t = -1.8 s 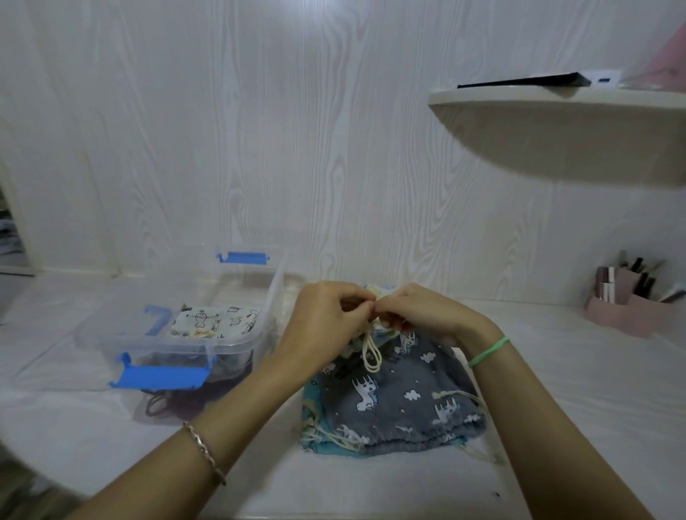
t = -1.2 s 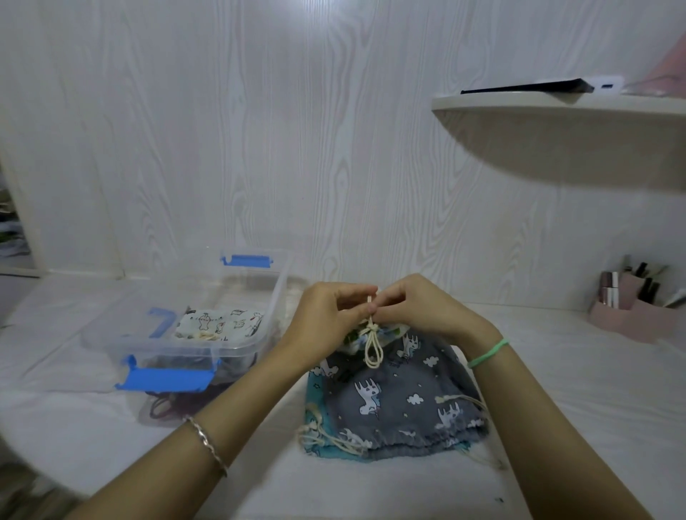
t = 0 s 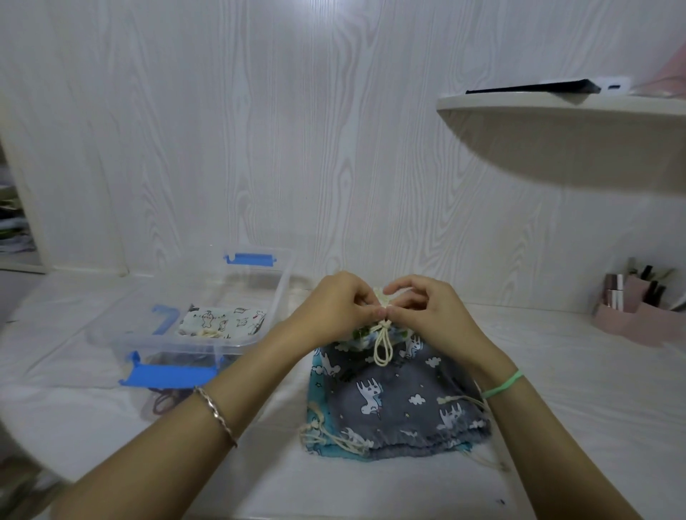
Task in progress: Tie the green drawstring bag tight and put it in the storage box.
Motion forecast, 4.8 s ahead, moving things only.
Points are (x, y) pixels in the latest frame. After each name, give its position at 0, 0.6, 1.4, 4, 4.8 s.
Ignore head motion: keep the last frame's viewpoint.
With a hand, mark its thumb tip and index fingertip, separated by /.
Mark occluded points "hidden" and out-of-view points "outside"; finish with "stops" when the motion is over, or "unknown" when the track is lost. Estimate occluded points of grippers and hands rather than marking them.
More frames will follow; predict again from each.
green leaf-print drawstring bag: (375, 333) (380, 328) (372, 326) (183, 173) (194, 274)
left hand: (390, 311)/(378, 317) (383, 306)/(386, 311) (374, 294)/(374, 307) unknown
right hand: (382, 312)/(385, 300) (389, 318)/(406, 313) (380, 297)/(381, 303) (233, 210)/(244, 199) (142, 329)/(163, 348)

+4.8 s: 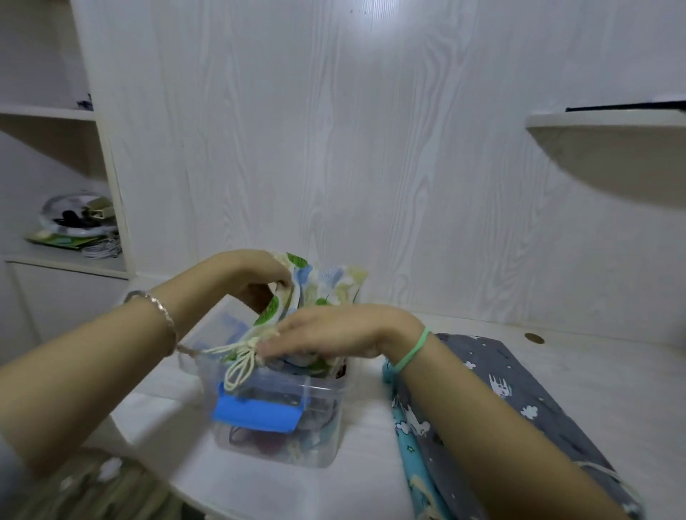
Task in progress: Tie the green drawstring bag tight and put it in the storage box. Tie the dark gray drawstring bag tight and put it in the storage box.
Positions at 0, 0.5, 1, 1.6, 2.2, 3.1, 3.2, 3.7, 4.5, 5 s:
green leaf-print drawstring bag: (313, 297) (294, 334) (299, 340) stops
dark gray unicorn drawstring bag: (509, 402) (509, 402) (509, 402) (509, 402) (555, 428) (560, 382) (571, 380) (541, 344) (540, 371) (522, 363)
left hand: (287, 287)/(279, 294) (260, 358)/(255, 351) (275, 362)/(268, 351) (514, 399)/(492, 378) (482, 453)/(460, 451) (461, 360)/(447, 380) (480, 351)/(459, 385) (400, 274)/(430, 304) (465, 235)/(489, 257) (479, 226)/(495, 250)
right hand: (263, 350)/(277, 368) (309, 358)/(315, 327) (310, 360)/(314, 326) (491, 375)/(474, 371) (562, 514)/(547, 496) (559, 320)/(564, 365) (550, 324)/(556, 357) (540, 314)/(567, 342) (528, 263)/(494, 265) (486, 279)/(463, 323)

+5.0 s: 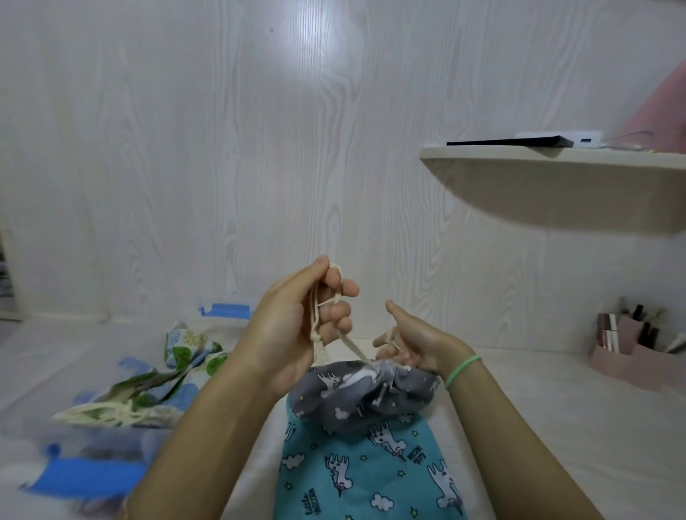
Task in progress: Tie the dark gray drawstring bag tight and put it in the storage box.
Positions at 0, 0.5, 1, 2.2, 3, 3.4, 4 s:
dark gray unicorn drawstring bag: (360, 395) (357, 402) (368, 405) (354, 403) (358, 422) (355, 421) (363, 407)
left hand: (329, 258)/(337, 282) (345, 268)/(359, 273) (375, 317)/(373, 345) (307, 297)/(318, 324) (346, 395)/(345, 345) (317, 389)/(329, 385) (341, 354)/(342, 365)
right hand: (385, 303)/(370, 347) (368, 305)/(345, 351) (370, 324)/(366, 343) (413, 302)/(402, 319) (375, 368)/(390, 359) (367, 387)/(378, 406) (369, 338)/(357, 351)

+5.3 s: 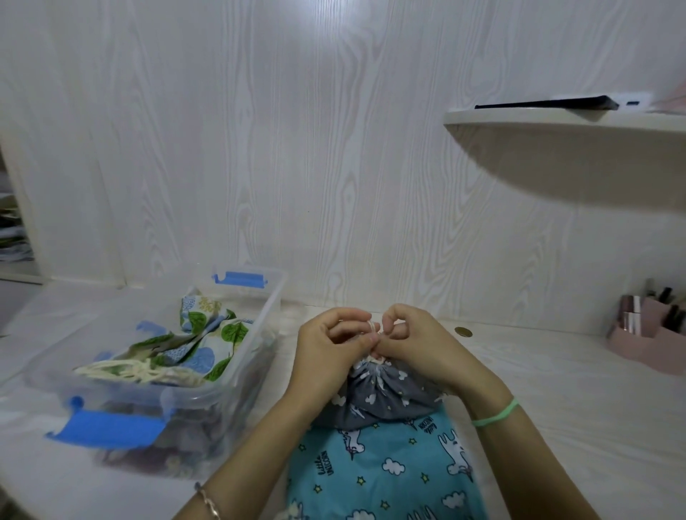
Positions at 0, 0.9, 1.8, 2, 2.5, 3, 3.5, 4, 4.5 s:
dark gray unicorn drawstring bag: (377, 395) (371, 392) (370, 389) (369, 390) (374, 381) (377, 373) (368, 366) (384, 386) (379, 379)
left hand: (377, 339)/(371, 320) (379, 342)/(376, 326) (374, 330)/(362, 351) (375, 330)/(375, 349) (370, 335)/(371, 336) (362, 330)/(362, 340) (339, 308)/(349, 321) (386, 351)/(364, 343) (379, 334)/(367, 329)
right hand: (371, 344)/(385, 334) (365, 340)/(365, 350) (376, 332)/(373, 332) (372, 334)/(368, 329) (402, 330)/(400, 341) (398, 310)/(398, 317) (399, 325)/(402, 338) (408, 321)/(409, 334) (388, 372)/(379, 314)

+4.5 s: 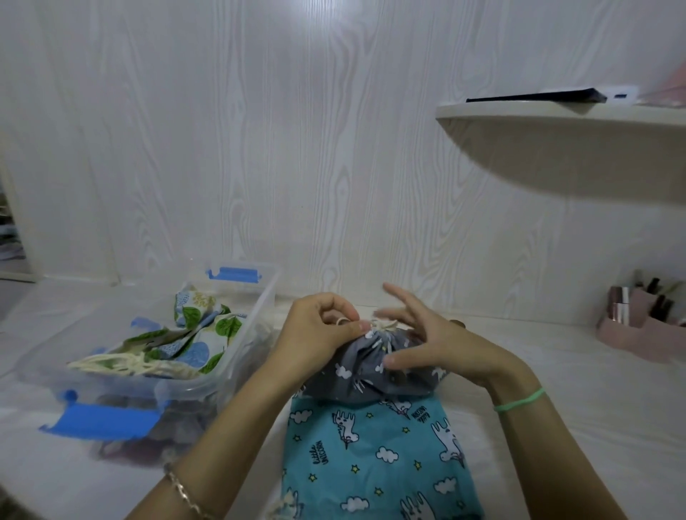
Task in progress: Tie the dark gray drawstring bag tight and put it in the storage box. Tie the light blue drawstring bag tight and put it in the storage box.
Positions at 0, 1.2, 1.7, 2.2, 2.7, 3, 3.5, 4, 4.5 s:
dark gray unicorn drawstring bag: (372, 370) (152, 240) (69, 275) (110, 306) (131, 343) (178, 341) (189, 345) (156, 353) (156, 353)
right hand: (380, 363)/(372, 306) (288, 250)/(288, 247) (99, 353)/(117, 347) (128, 318)/(166, 327) (193, 320)/(196, 302) (180, 363)/(202, 328) (194, 342)/(190, 316) (287, 268)/(266, 272) (382, 410)/(384, 423)

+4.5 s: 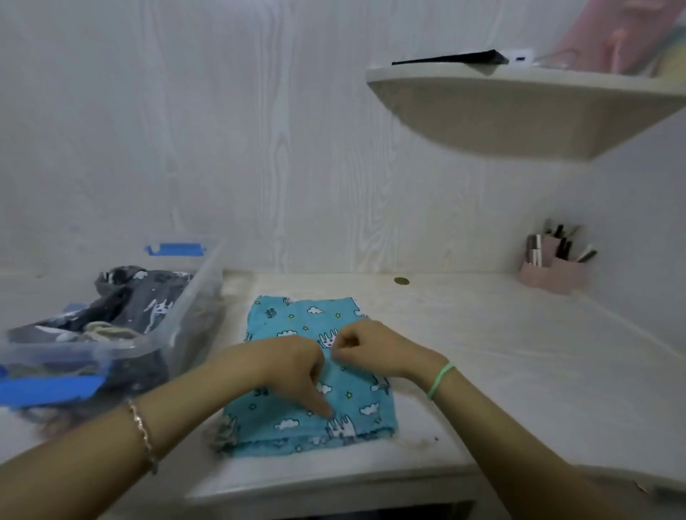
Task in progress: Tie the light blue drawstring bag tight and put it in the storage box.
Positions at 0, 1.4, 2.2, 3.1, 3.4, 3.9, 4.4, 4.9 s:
light blue unicorn drawstring bag: (311, 377) (301, 331) (295, 312) (303, 348) (303, 342) (307, 329) (312, 330) (309, 342)
left hand: (337, 415)/(310, 392) (258, 265)/(215, 263) (209, 190)/(220, 201) (350, 279)/(320, 294) (302, 244)/(310, 255) (257, 237)/(266, 239) (273, 215)/(284, 227) (332, 234)/(325, 289)
right hand: (330, 354)/(333, 366) (374, 353)/(365, 348) (378, 292)/(387, 283) (319, 212)/(302, 216) (327, 255)/(322, 269) (314, 270)/(315, 263) (316, 279)/(306, 268) (315, 261)/(305, 279)

